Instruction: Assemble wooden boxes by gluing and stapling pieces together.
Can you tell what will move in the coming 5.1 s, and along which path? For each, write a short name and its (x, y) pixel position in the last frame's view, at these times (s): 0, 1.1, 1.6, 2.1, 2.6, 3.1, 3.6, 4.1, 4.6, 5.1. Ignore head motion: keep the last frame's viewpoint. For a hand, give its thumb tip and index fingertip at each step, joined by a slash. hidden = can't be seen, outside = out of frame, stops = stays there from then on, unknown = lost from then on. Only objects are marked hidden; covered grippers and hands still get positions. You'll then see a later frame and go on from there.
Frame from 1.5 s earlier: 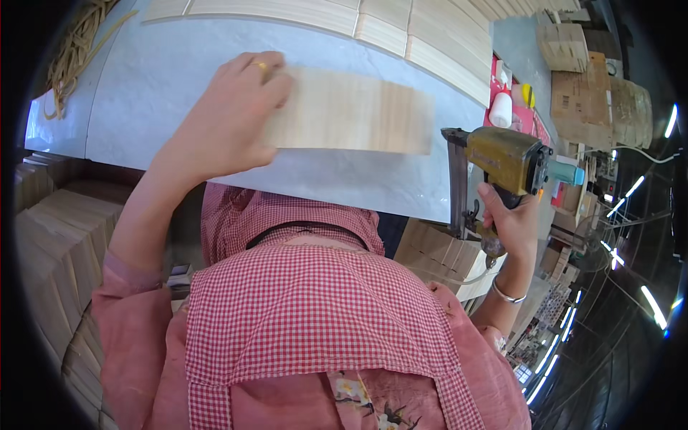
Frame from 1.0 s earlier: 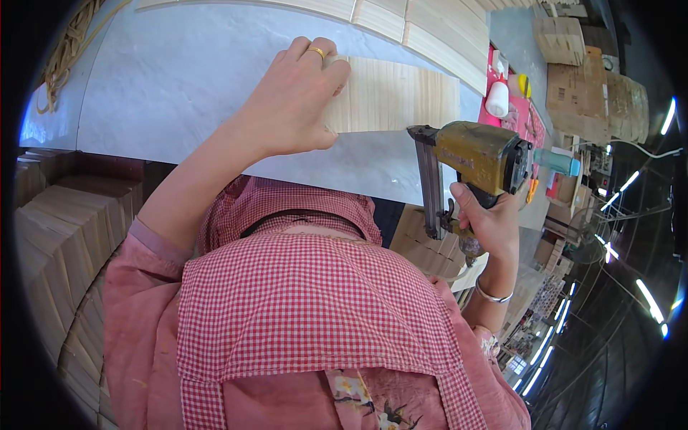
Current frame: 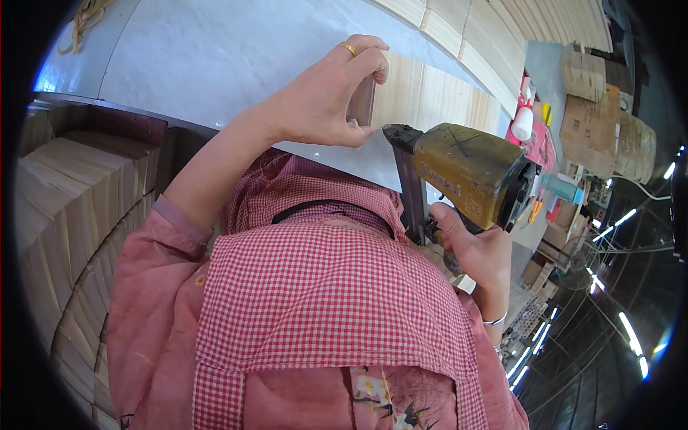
yellow pneumatic staple gun: (462, 177) (466, 138) (484, 98) (486, 96) (521, 124) (519, 123) (540, 170) (529, 174) (518, 178) (508, 182)
assembled wooden box: (428, 102) (412, 86) (412, 86) (412, 86) (430, 103) (434, 103) (396, 86) (177, 241) (206, 348) hidden
left hand: (359, 125)/(372, 83) (304, 90)/(311, 27) (295, 88)/(296, 35) (293, 90)/(297, 39) (413, 137)/(422, 108) (410, 126)/(424, 102) (333, 101)/(328, 62) (192, 291)/(183, 272) (209, 343)/(211, 332) (189, 247)/(193, 245)
right hand: (435, 209)/(455, 188) (441, 161)/(455, 164) (464, 124)/(480, 105) (471, 115)/(480, 126) (506, 140)/(512, 139) (505, 136)/(508, 138) (525, 177)/(530, 174) (459, 116)/(470, 98) (434, 100)/(445, 81) (498, 116)/(514, 108)

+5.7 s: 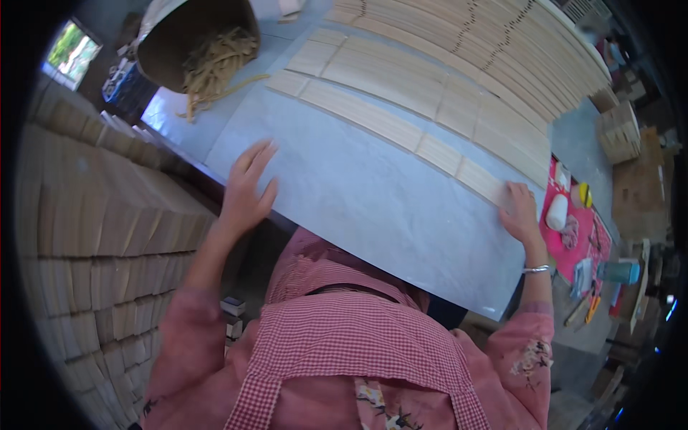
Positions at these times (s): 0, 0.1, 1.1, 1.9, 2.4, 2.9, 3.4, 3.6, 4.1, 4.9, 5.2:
folding wooden box frame: (403, 134) (394, 129) (412, 134) (376, 178) (377, 176) (360, 172) (344, 181) (335, 183) (361, 178) (396, 189) (394, 188)
tan rubber band: (243, 84) (243, 84) (243, 84) (243, 84) (243, 84) (243, 84) (230, 90) (231, 100) (357, 94) (361, 175) (411, 180)
left hand: (266, 181)/(271, 147) (275, 108)/(288, 81) (283, 137)/(293, 122) (339, 165)/(334, 136) (326, 203)/(327, 142) (331, 203)/(329, 147) (340, 214)/(351, 154) (341, 218)/(353, 160) (332, 210)/(342, 150) (336, 206)/(346, 148) (324, 208)/(333, 150)
right hand: (503, 206)/(507, 191) (510, 199)/(516, 189) (440, 215)/(442, 207) (397, 205)/(410, 199) (376, 205)/(376, 189) (338, 210)/(320, 196) (245, 85)/(244, 84) (242, 91)/(242, 91) (361, 104)/(363, 104) (337, 240)/(335, 229) (495, 244)/(499, 228)

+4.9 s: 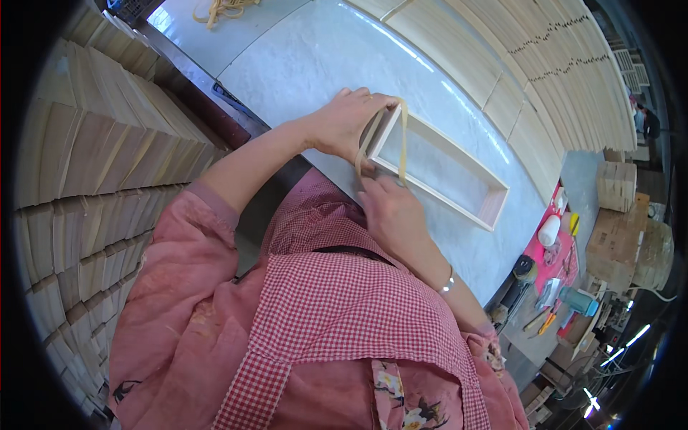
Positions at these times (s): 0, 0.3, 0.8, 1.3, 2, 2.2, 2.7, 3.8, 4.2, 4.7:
folding wooden box frame: (439, 167) (430, 163) (427, 171) (417, 181) (409, 170) (425, 177) (437, 182) (443, 184) (441, 175) (444, 177)
tan rubber band: (402, 140) (448, 161) hidden hidden hidden hidden hidden hidden hidden hidden
white glue bottle with red nozzle: (549, 229) (549, 229) (549, 229) (549, 229) (549, 229) (549, 229) (549, 229) (567, 238) (470, 217) (447, 199)
left hand: (364, 164)/(393, 106) (352, 163)/(380, 104) (348, 159)/(380, 102) (337, 196)/(360, 131) (322, 160)/(339, 106) (341, 158)/(354, 113) (361, 144)/(369, 123) (354, 140)/(340, 152) (379, 169)/(387, 143) (380, 168)/(388, 145)
right hand: (364, 202)/(363, 189) (500, 243)/(507, 230) (484, 218)/(490, 200) (489, 208)/(490, 194) (466, 206)/(473, 195) (474, 217)/(484, 208) (479, 223)/(487, 217) (561, 244)/(563, 243) (470, 229)/(494, 214) (437, 210)/(475, 191)

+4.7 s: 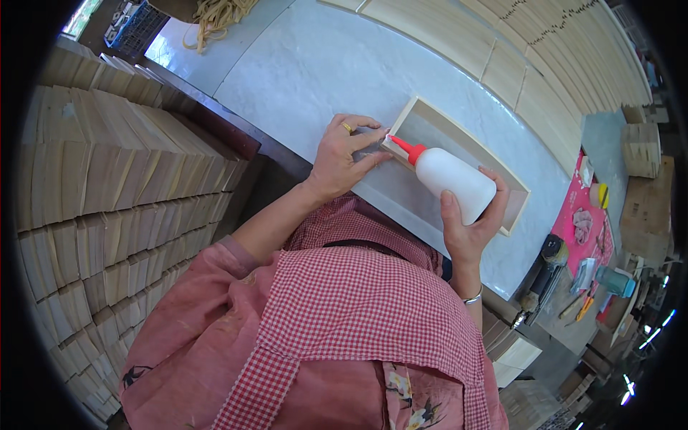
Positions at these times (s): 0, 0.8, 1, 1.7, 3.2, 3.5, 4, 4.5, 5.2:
white glue bottle with red nozzle: (451, 181) (488, 165) (504, 182) (541, 247) (468, 206) (500, 242) (528, 280) (585, 217) (580, 199)
right hand: (441, 194)/(482, 169) (481, 167)/(515, 162) (499, 184)/(528, 183) (542, 247)/(555, 253) (467, 210)/(494, 200) (503, 244)/(520, 240) (531, 283)/(541, 283) (580, 223)/(585, 232) (496, 232)/(492, 231)

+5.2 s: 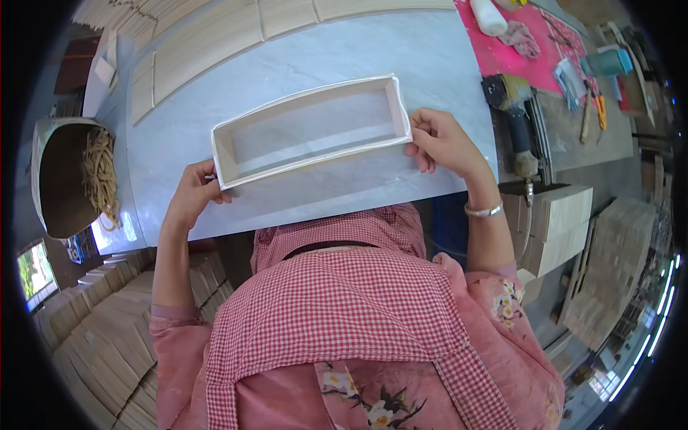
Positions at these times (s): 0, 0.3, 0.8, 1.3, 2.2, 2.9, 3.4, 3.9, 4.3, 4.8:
bundle of thin wooden slats: hidden hidden (503, 305) (503, 305) (512, 299) (515, 304) (589, 306) (550, 97) (554, 109) (554, 109)
left hand: (228, 182)/(231, 178) (213, 184)/(217, 175) (170, 152)/(179, 165) (159, 159)/(174, 168) (158, 152)/(171, 158) (161, 161)/(177, 163) (167, 173)/(179, 173) (170, 175)/(181, 177) (157, 161)/(167, 167) (157, 164)/(166, 173)
right hand: (413, 135)/(409, 138) (394, 141)/(388, 142) (540, 281)/(538, 283) (483, 290)/(482, 296) (491, 301)/(487, 306) (495, 302)/(486, 304) (563, 291)/(562, 291) (547, 127)/(554, 129) (549, 292)/(548, 295) (498, 269)/(493, 287)

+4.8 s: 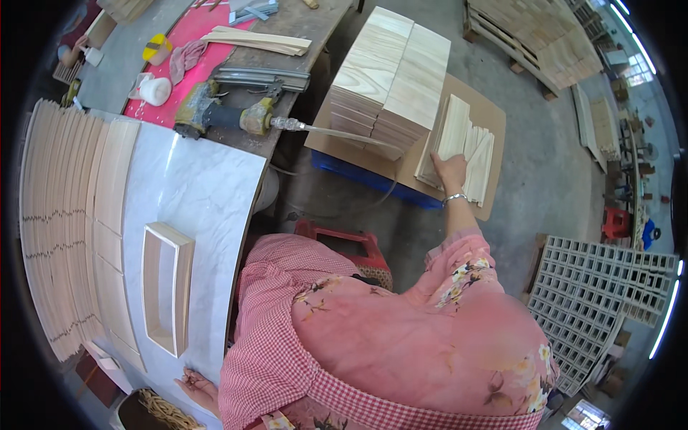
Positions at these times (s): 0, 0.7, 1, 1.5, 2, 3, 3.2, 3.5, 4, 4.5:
wide wooden panel: (454, 131) (153, 235) (167, 291) (170, 297) (174, 284) stops
single thin wooden slat: hidden hidden hidden hidden hidden hidden hidden (273, 29) (152, 299) (144, 281)
left hand: (175, 378)/(184, 377) (201, 360)/(193, 358) (189, 349)/(179, 348) (186, 349)/(181, 348) (186, 351)/(182, 350) (189, 356)/(186, 356) (196, 364)/(184, 361) (185, 374)/(170, 372) (161, 338)/(152, 326) (152, 330)/(149, 326)
right hand: (433, 150)/(454, 163) (207, 214)/(153, 194) (183, 257)/(139, 261) (186, 255)/(150, 263) (178, 241)/(153, 237) (195, 232)/(197, 228) (219, 88)/(220, 80) (302, 33)/(306, 27) (158, 252)/(149, 255) (146, 214)/(142, 216)

